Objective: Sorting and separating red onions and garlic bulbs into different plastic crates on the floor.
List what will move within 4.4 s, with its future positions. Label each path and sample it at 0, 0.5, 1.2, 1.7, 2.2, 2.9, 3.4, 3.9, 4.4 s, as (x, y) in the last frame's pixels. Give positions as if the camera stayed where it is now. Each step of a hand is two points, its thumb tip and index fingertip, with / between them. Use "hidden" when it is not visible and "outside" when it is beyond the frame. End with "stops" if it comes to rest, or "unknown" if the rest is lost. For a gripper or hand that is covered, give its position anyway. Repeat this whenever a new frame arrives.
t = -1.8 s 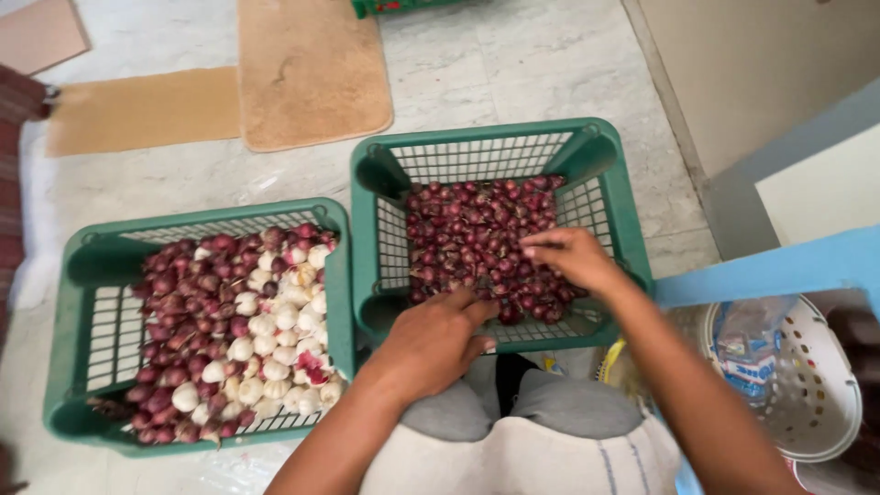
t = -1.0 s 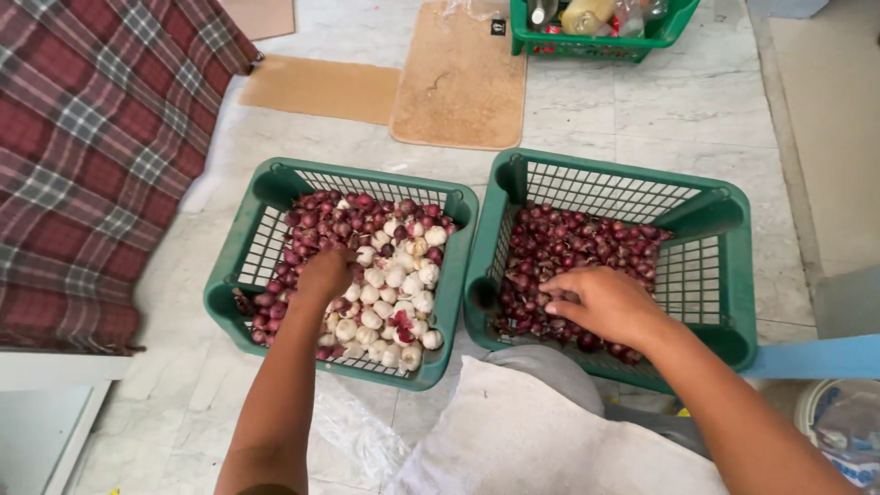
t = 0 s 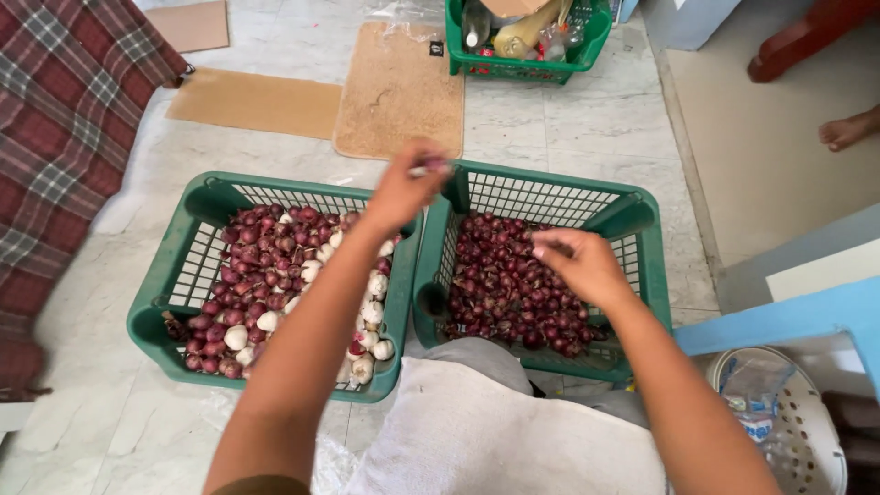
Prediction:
red onion: (435, 165) (595, 204) (598, 207) (608, 209) (601, 247) hidden hidden hidden hidden
left hand: (445, 175)/(437, 156) (600, 217)/(599, 189) (599, 221)/(599, 191) (595, 218)/(596, 193) (569, 210)/(569, 196) (591, 224)/(595, 213) (598, 221)/(601, 213) (609, 232)/(614, 223) (643, 225)/(652, 218)
right hand: (538, 252)/(535, 239) (637, 199)/(623, 192) (619, 209)/(613, 205) (631, 205)/(627, 201) (619, 248)/(616, 247) (581, 275)/(582, 274) (570, 282)/(570, 277) (597, 264)/(593, 255) (643, 250)/(640, 245)

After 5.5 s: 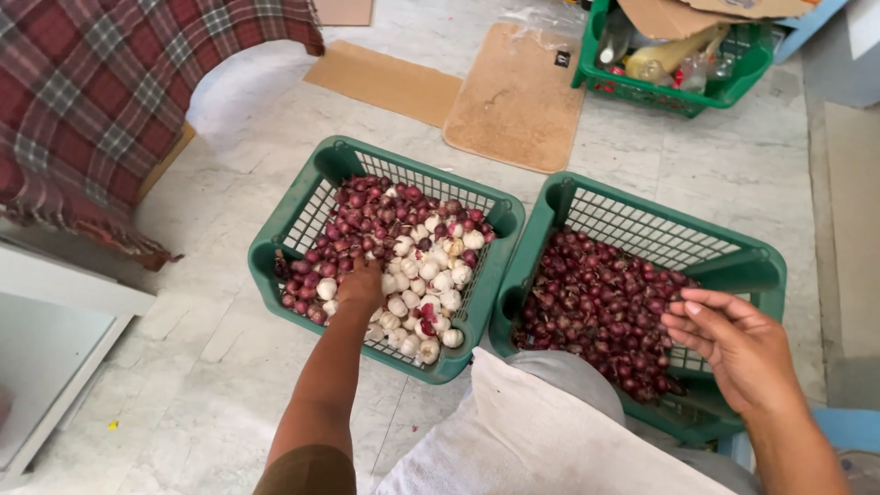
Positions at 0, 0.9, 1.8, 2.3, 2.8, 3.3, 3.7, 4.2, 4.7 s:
red onion: hidden (753, 231) (801, 285) (790, 276) (780, 266) (712, 296) hidden hidden hidden
left hand: (376, 292)/(373, 268) (765, 262)/(783, 231) (813, 287)/(827, 269) (800, 258)/(804, 255) (785, 248)/(797, 238) (741, 249)/(749, 229) (742, 247)/(749, 233) (755, 259)/(763, 250) (768, 262)/(778, 250)
right hand: (698, 305)/(687, 294) (754, 281)/(730, 268) (821, 299)/(810, 293) (808, 296)/(795, 285) (799, 280)/(792, 273) (729, 307)/(725, 303) (657, 360)/(658, 359) (665, 368)/(662, 356) (699, 360)/(685, 350)

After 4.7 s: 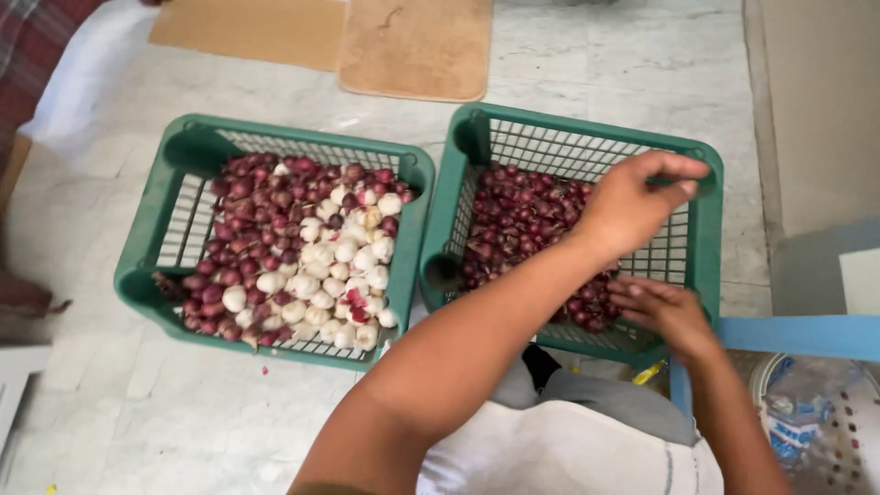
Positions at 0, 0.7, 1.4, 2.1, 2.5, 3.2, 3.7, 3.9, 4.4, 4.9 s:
red onion: hidden hidden hidden hidden hidden (378, 160) (684, 184) (669, 193) (619, 292) hidden
left hand: (691, 186)/(701, 170) (541, 249)/(551, 238) (390, 232)/(403, 227) (378, 187)/(386, 167) (389, 200)/(396, 178) (393, 165)/(388, 157) (685, 213)/(685, 171) (654, 225)/(648, 179) (430, 203)/(427, 189) (478, 225)/(483, 217)
right hand: (633, 291)/(620, 282) (623, 263)/(604, 248) (584, 252)/(567, 237) (610, 233)/(593, 215) (606, 227)/(591, 211) (614, 218)/(597, 200) (703, 185)/(672, 180) (686, 196)/(670, 182) (618, 291)/(610, 280) (563, 309)/(561, 293)

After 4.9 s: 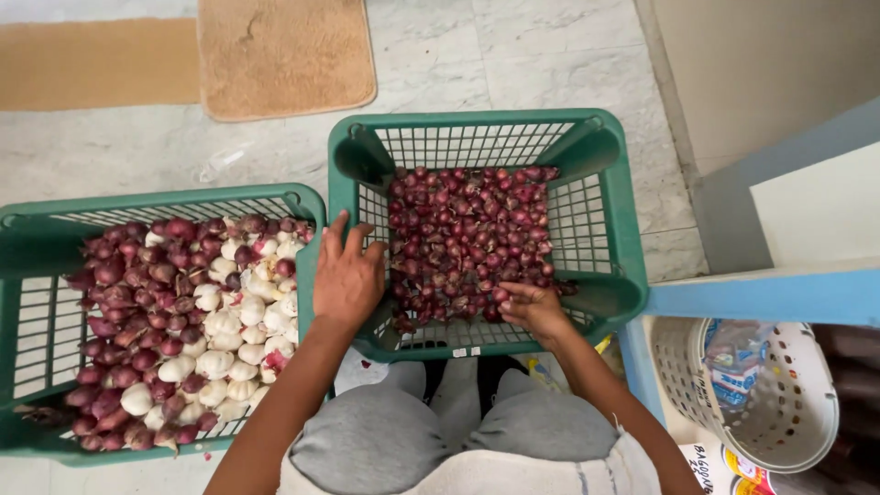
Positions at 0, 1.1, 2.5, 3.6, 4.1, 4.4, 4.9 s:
red onion: hidden hidden hidden (247, 255) (317, 247) (435, 267) (449, 259)
left hand: (378, 258)/(382, 246) (376, 260)/(378, 256) (324, 241)/(322, 229) (266, 256)/(260, 254) (298, 261)/(308, 256) (412, 278)/(414, 284) (445, 285)/(441, 282)
right hand: (503, 305)/(498, 287) (498, 294)/(495, 287) (528, 326)/(528, 319) (524, 334)/(528, 325) (528, 331)/(532, 325) (549, 300)/(542, 288) (464, 267)/(448, 246)

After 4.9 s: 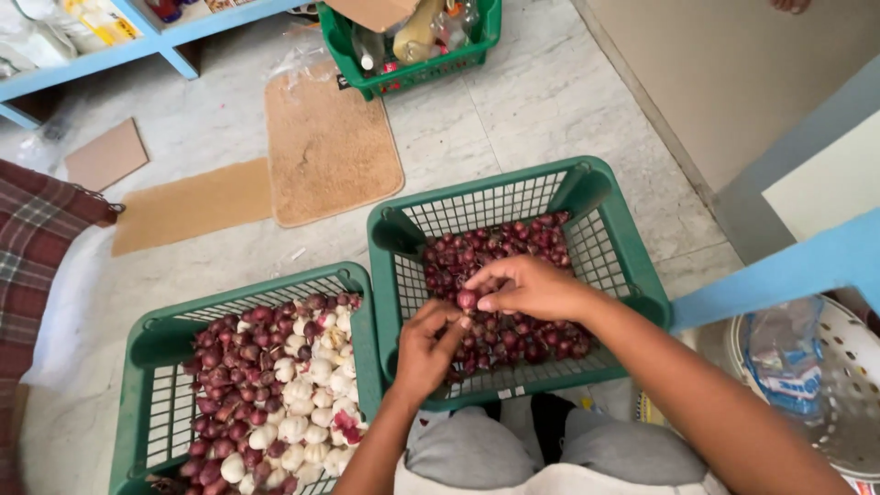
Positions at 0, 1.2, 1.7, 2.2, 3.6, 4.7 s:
left hand: (466, 321)/(463, 319) (425, 324)/(424, 317) (426, 326)/(426, 317) (425, 324)/(425, 315) (416, 334)/(416, 324) (266, 395)/(264, 382)
right hand: (480, 303)/(466, 288) (501, 299)/(504, 292) (503, 294)/(505, 287) (504, 297)/(506, 288) (428, 377)/(408, 357) (422, 360)/(408, 347)

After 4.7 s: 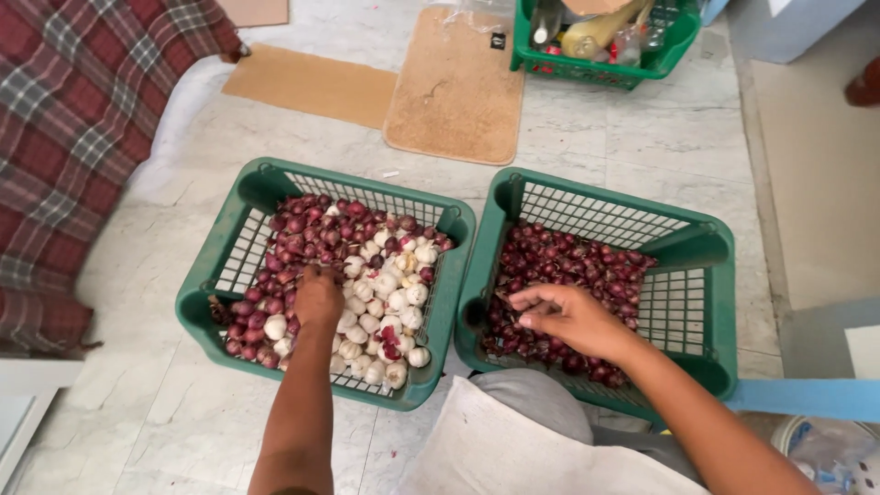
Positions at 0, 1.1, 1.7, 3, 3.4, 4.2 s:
left hand: (334, 285)/(337, 273) (570, 277)/(574, 254) (546, 270)/(550, 256) (548, 280)/(555, 272) (529, 272)/(532, 264) (327, 276)/(318, 252)
right hand: (525, 320)/(511, 302) (571, 267)/(566, 258) (570, 288)/(569, 284) (586, 281)/(582, 275) (598, 245)/(590, 238) (556, 284)/(546, 275)

